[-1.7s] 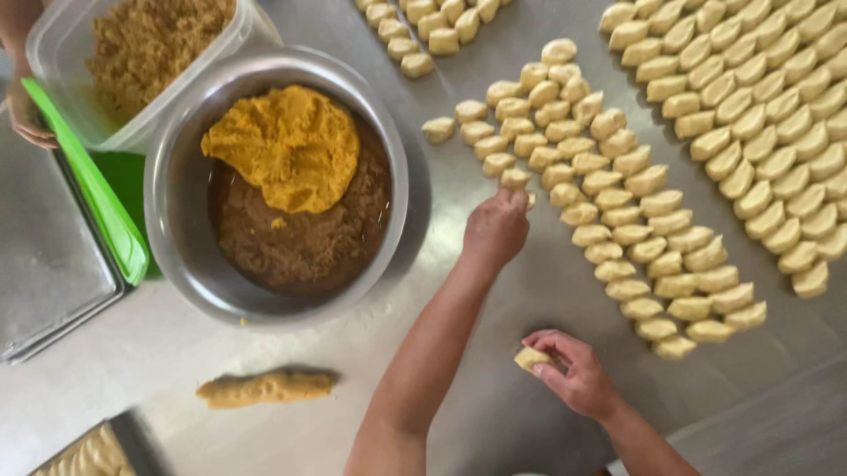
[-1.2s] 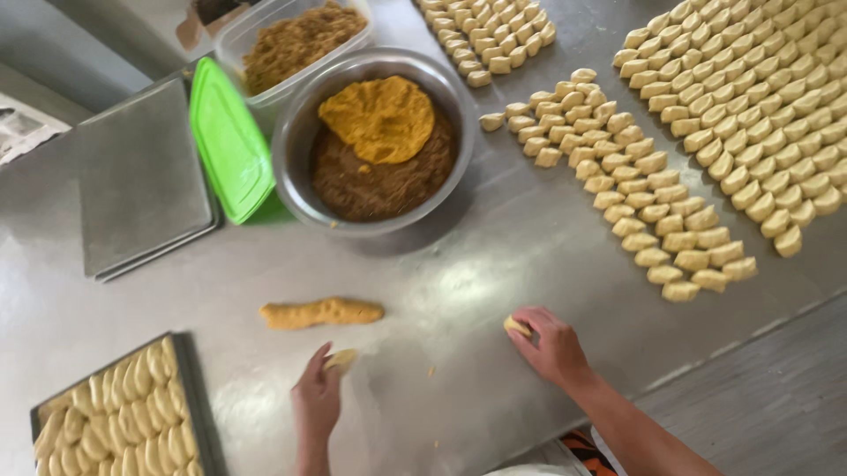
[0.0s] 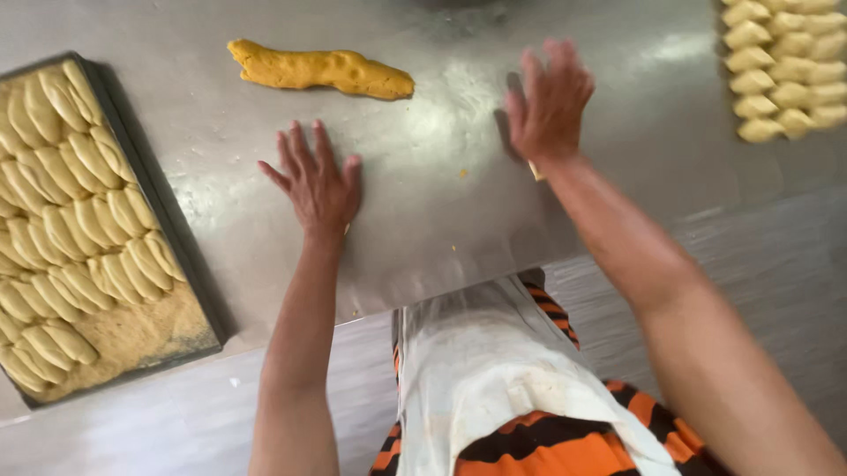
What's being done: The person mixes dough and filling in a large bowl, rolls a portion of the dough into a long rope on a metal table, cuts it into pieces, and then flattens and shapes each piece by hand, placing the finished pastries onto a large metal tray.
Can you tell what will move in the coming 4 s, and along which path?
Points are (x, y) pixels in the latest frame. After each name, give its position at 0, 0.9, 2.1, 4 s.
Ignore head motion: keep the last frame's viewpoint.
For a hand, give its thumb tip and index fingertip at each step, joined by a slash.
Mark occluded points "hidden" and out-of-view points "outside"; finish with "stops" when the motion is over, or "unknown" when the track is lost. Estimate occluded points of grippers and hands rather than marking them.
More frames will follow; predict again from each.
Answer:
pale dough piece: (345, 227) (192, 345) (192, 345) (343, 128)
pale dough piece: (536, 169) (403, 291) (403, 291) (520, 83)
orange filling rope: (322, 70) (380, 82) hidden hidden
left hand: (352, 148)/(309, 113) (327, 272)/(292, 257) (374, 205)/(376, 200) (372, 104)/(353, 105)
right hand: (512, 92)/(527, 50) (420, 115)/(423, 95) (496, 197)/(498, 174) (548, 65)/(557, 48)

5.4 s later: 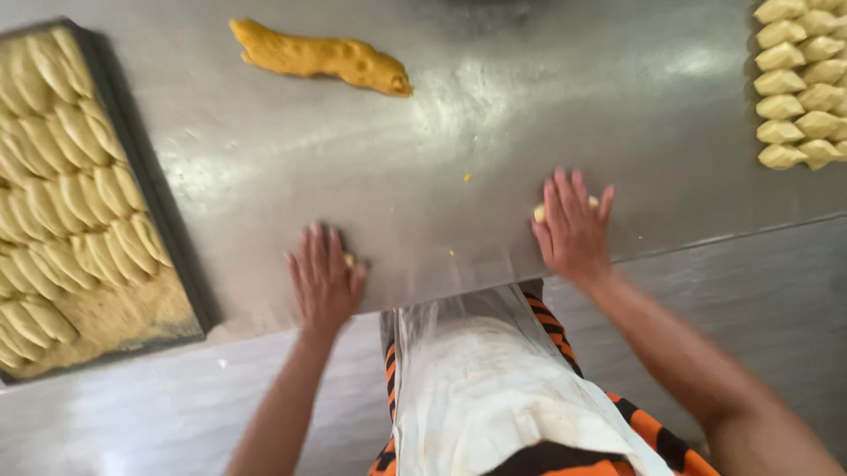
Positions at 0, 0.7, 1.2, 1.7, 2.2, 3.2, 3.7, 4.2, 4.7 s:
pale dough piece: (347, 262) (339, 247) (300, 337) (201, 302) (115, 271) stops
pale dough piece: (561, 209) (532, 209) (313, 335) (217, 298) (137, 268) stops
pale dough piece: hidden hidden hidden hidden hidden outside (407, 202) (386, 193) hidden
pale dough piece: hidden hidden hidden hidden hidden outside (621, 188) (587, 116) (595, 130)
left hand: (365, 263)/(334, 229) (348, 254)/(329, 235) (335, 324)/(323, 298) (249, 300)/(201, 281) (292, 255)/(289, 248) outside (404, 206)/(394, 188) (414, 207)/(379, 174) (417, 144)/(386, 124)
right hand: (535, 223)/(549, 184) (536, 217)/(542, 186) (342, 332)/(337, 283) (366, 312)/(358, 290) (513, 249)/(515, 227) outside (640, 188)/(648, 167) (583, 138)/(587, 120) (604, 69)/(616, 50)

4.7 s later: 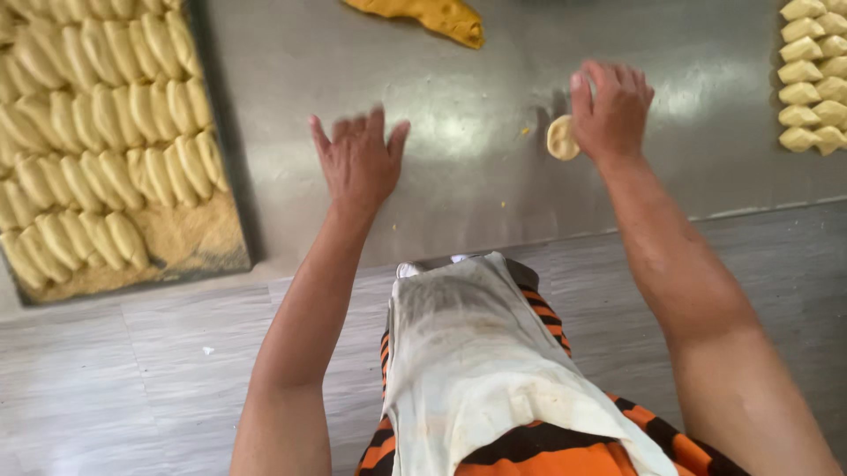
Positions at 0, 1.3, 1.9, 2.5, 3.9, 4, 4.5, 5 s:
pale dough piece: hidden (356, 191) (356, 191) (372, 107) (390, 134) hidden hidden hidden
pale dough piece: (564, 138) (566, 199) (566, 199) (573, 96) (539, 90) hidden hidden hidden
pinch of orange filling: hidden (521, 66) (450, 210) hidden hidden hidden hidden hidden
left hand: (404, 131)/(376, 109) (332, 256)/(296, 235) (431, 226)/(430, 207) (390, 100)/(368, 90) (385, 77)/(371, 83) (380, 64)/(363, 68) (381, 97)/(360, 81) (410, 140)/(372, 106)
right hand: (575, 83)/(586, 68) (522, 78)/(522, 63) (458, 203)/(455, 189) (568, 77)/(598, 40) (564, 75)/(560, 74) (573, 52)/(571, 52) (566, 40)/(571, 51) (552, 118)/(565, 90)

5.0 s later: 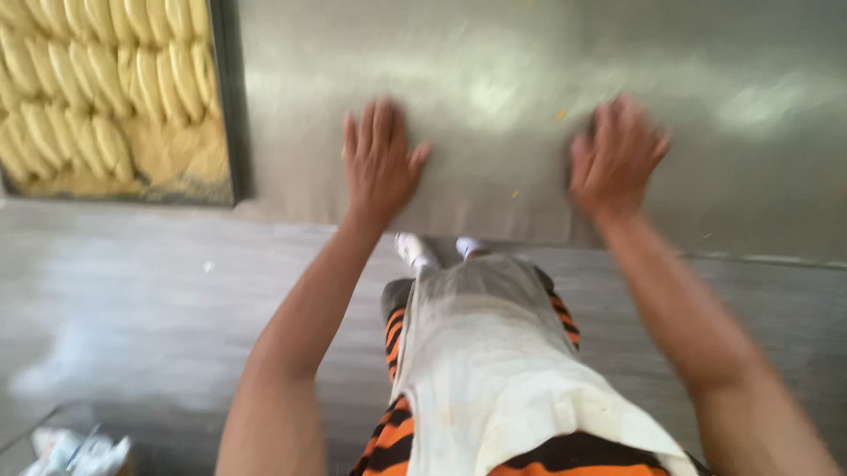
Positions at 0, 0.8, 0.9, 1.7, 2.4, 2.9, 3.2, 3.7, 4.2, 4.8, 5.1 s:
pale dough piece: hidden (382, 171) (353, 168) (203, 173) hidden hidden hidden hidden (165, 125) stops
pale dough piece: hidden (592, 180) (529, 166) (217, 160) hidden hidden hidden hidden (189, 123) stops
pale dough piece: hidden hidden hidden hidden hidden hidden outside (651, 76) (440, 96) (437, 91) (435, 89)
pale dough piece: hidden hidden hidden hidden hidden outside outside outside (676, 81) (678, 86) (689, 37)
left hand: (431, 144)/(396, 102) (385, 180)/(377, 155) (369, 178)/(352, 149) (293, 198)/(251, 154) (579, 127)/(585, 114) outside outside (577, 87)/(577, 58) (455, 137)/(436, 89) (469, 74)/(435, 54) outside
right hand: (585, 140)/(604, 111) (586, 190)/(596, 159) (525, 180)/(543, 141) (419, 191)/(419, 157) (771, 127)/(802, 101) outside (814, 148)/(814, 139) (725, 163)/(728, 141) (639, 104)/(662, 80) (675, 34)/(689, 25) outside

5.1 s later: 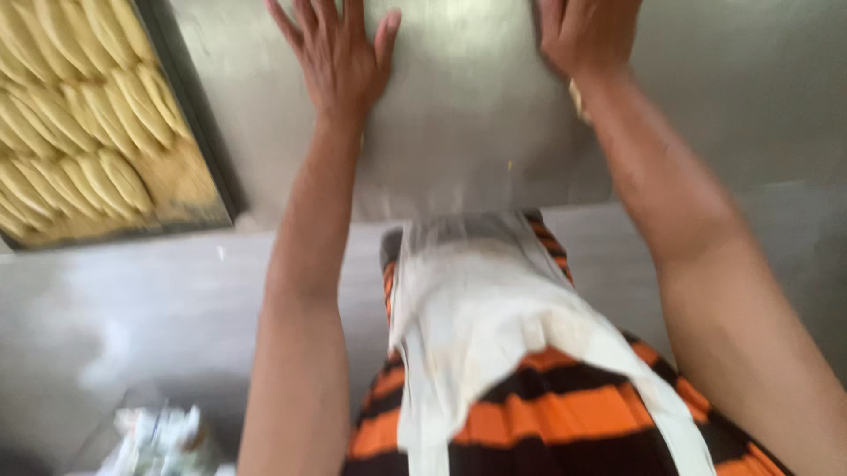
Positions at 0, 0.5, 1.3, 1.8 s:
orange filling rope: (446, 0) outside hidden hidden
pale dough piece: (578, 100) (569, 125) (549, 181) (549, 181)
pinch of orange filling: hidden hidden (419, 214) (571, 139)
left hand: (391, 50)/(350, 1) (329, 184)/(289, 158) (409, 248)/(400, 213) (367, 155)/(358, 130)
right hand: (542, 27)/outside (494, 3)/outside (422, 216)/(417, 201) (569, 151)/(579, 125)

